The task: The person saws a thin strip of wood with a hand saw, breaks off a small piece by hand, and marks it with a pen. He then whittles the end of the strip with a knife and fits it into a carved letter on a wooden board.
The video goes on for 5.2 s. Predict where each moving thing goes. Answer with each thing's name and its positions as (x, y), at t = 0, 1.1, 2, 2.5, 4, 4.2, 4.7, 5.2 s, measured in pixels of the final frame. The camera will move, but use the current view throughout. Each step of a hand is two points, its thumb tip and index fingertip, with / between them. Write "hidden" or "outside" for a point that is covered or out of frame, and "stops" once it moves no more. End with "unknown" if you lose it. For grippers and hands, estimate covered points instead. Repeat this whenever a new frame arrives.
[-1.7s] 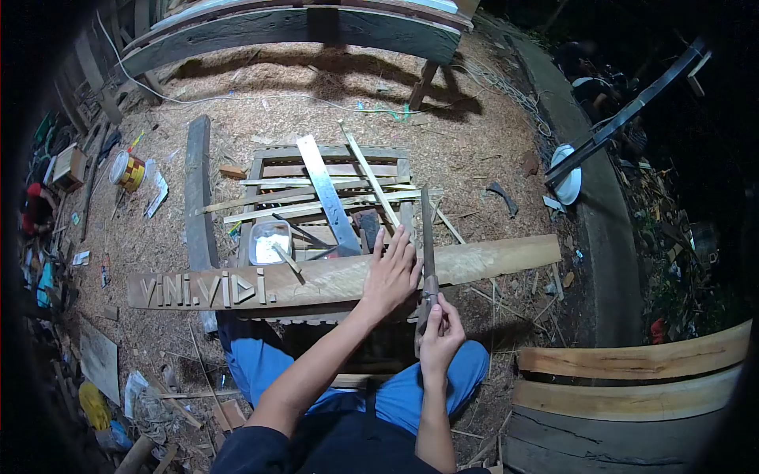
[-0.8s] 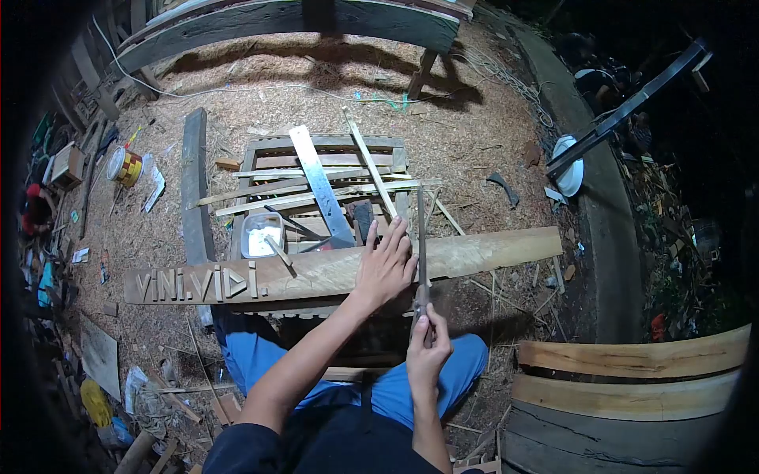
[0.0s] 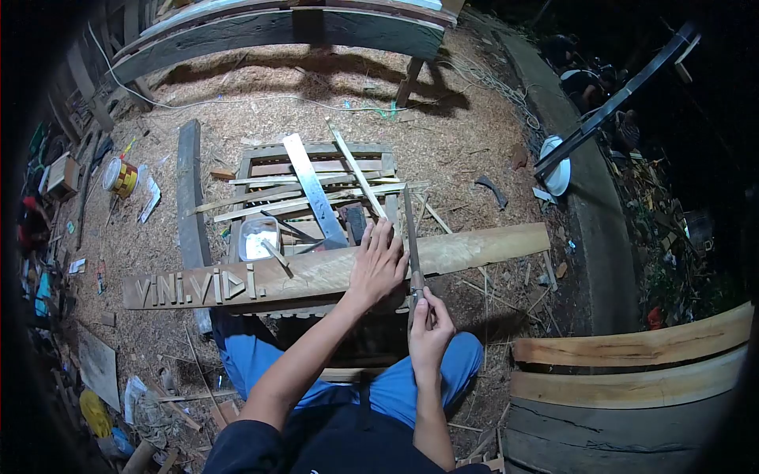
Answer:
hand saw: (415, 263) (417, 277) (418, 277) (419, 279) (417, 260) (415, 267) stops
right hand: (421, 298)/(423, 286) (422, 318)/(425, 305) (428, 323)/(430, 311) (425, 321)/(427, 308) (421, 294)/(421, 286) (415, 307)/(418, 298) (420, 317)/(422, 307) (420, 316)/(422, 306)

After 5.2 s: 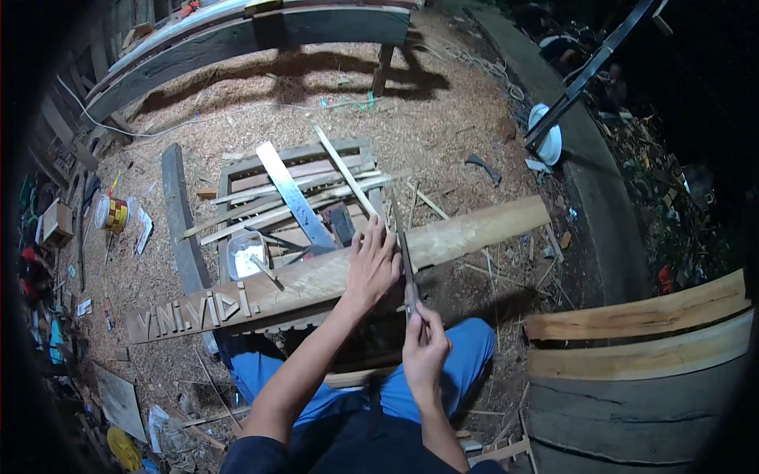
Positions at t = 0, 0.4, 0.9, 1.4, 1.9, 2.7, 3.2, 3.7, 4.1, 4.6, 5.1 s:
hand saw: (408, 268) (405, 272) (405, 270) (408, 271) (409, 283) (422, 260) (411, 268) (408, 263) (408, 262) (417, 264) (439, 260)
thin wooden strip: (356, 188) (360, 187) (360, 193) (360, 193) (359, 194) (365, 201) (362, 192) (356, 189) (356, 189) (363, 200) (363, 204)
right hand: (416, 313)/(418, 302) (413, 317)/(414, 305) (413, 315)/(415, 303) (416, 313)/(417, 302) (419, 326)/(421, 314) (432, 305)/(433, 294) (418, 314)/(420, 302) (416, 307)/(419, 297) (415, 308)/(418, 301) (420, 309)/(423, 297) (437, 301)/(440, 290)

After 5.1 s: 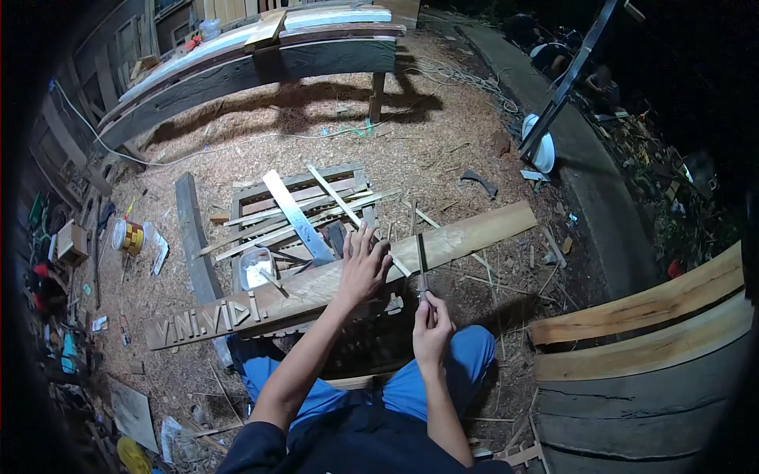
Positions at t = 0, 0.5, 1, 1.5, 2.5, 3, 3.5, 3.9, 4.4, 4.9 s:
hand saw: (422, 263) (423, 241) (422, 232) (453, 253) (408, 239) (371, 240) (364, 244) stops
thin wooden strip: (356, 220) (356, 231) (353, 231) (368, 249) (278, 287) (267, 317) (257, 334) (246, 339) (253, 327) (243, 322)
left hand: (390, 254)/(385, 240) (394, 251)/(385, 242) (391, 256)/(388, 246) (404, 285)/(415, 273) (345, 286)/(356, 271) (335, 297)/(334, 292) (339, 318)/(336, 308) (339, 348)/(336, 329) (336, 342)/(347, 325) (332, 339)/(347, 315)
right hand: (423, 301)/(426, 292) (422, 271)/(425, 263) (414, 266)/(417, 258) (443, 293)/(450, 284) (395, 277)/(400, 267) (378, 275)/(382, 265) (370, 318)/(363, 293) (387, 338)/(375, 325) (380, 339)/(384, 324) (373, 332)/(383, 316)

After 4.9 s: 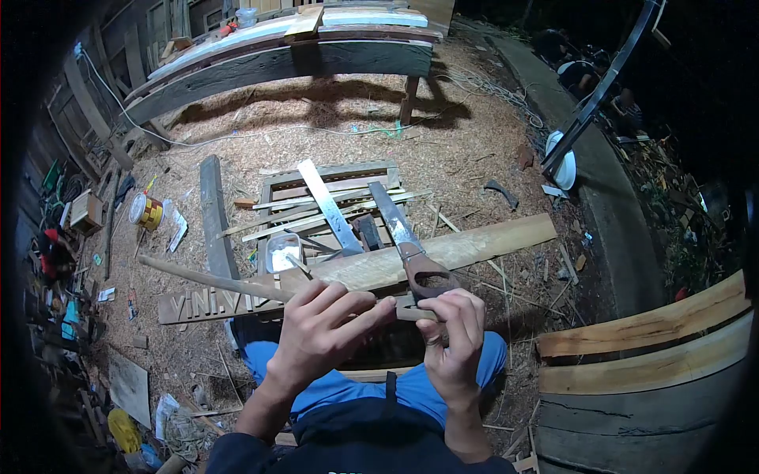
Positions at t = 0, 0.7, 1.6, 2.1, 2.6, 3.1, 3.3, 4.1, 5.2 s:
hand saw: (404, 237) (404, 237) (404, 237) (404, 237) (404, 237) (404, 237) (404, 235) (437, 272) (420, 268)
thin wooden strip: (285, 296) (272, 298) (288, 304) (277, 287) (332, 206) (333, 209) (333, 201) (376, 208) (367, 227)
left hand: (372, 320)/(392, 297) (376, 314)/(367, 306) (394, 316)/(382, 309) (387, 312)/(373, 304) (395, 298)/(391, 270) (384, 278)/(380, 262) (377, 279)/(374, 264) (413, 266)/(408, 257) (409, 275)/(401, 268)
right hand: (414, 314)/(423, 301) (408, 314)/(417, 313) (422, 319)/(427, 310) (410, 311)/(414, 307) (418, 297)/(401, 306) (419, 285)/(410, 280) (410, 283)/(430, 259) (431, 306)/(444, 288) (419, 310)/(432, 296)

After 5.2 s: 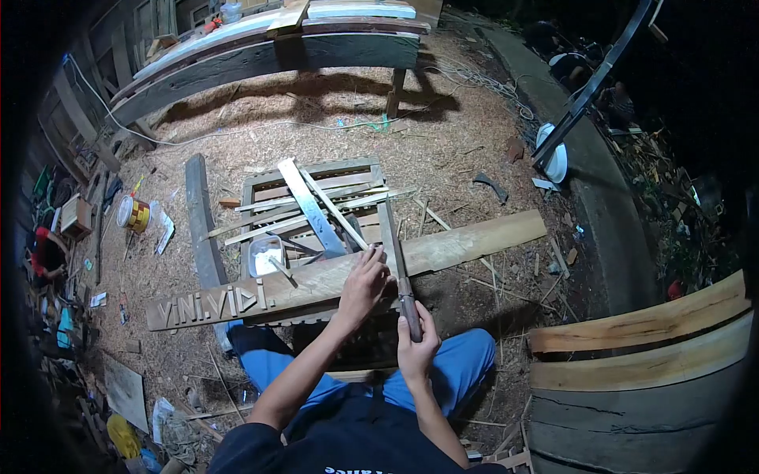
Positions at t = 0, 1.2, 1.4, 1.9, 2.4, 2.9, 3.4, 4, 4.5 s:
hand saw: (402, 273) (391, 269) (390, 274) (387, 270) (388, 270) (396, 277) (389, 255) (391, 259) (388, 271)
thin wooden strip: (349, 229) (358, 215) (357, 212) (355, 212) (356, 209) (354, 208) (352, 210) (357, 210) (360, 209)
left hand: (393, 277)/(385, 270) (392, 268)/(390, 258) stops
right hand: (403, 314)/(416, 300) (397, 317)/(410, 306) (398, 321)/(411, 308) (401, 317)/(414, 301) (399, 319)/(413, 299) (409, 334)/(422, 316) (402, 298)/(411, 281) (403, 299)/(410, 288) (399, 314)/(409, 304)

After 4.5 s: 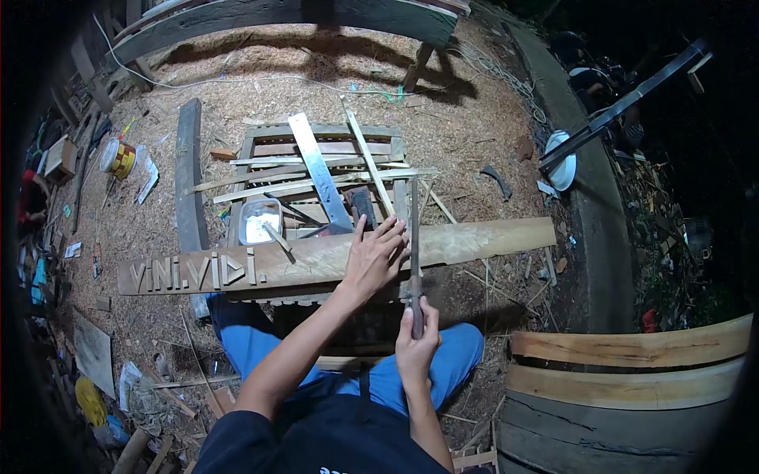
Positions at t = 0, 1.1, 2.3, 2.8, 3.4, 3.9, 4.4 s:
hand saw: (415, 263) (417, 247) (431, 270) (433, 256) (430, 257) (416, 252) (418, 256)
left hand: (406, 250)/(404, 236) (407, 250)/(406, 235) (407, 251)/(404, 236) (411, 261)/(408, 237) (403, 268)/(409, 239) (392, 273)/(409, 240) (394, 271)/(409, 242)
right hand: (409, 308)/(420, 298) (418, 285)/(428, 275) (427, 323)/(437, 310) (430, 295)/(440, 282) (429, 298)/(436, 288) (416, 293)/(425, 281) (418, 296)/(426, 284)

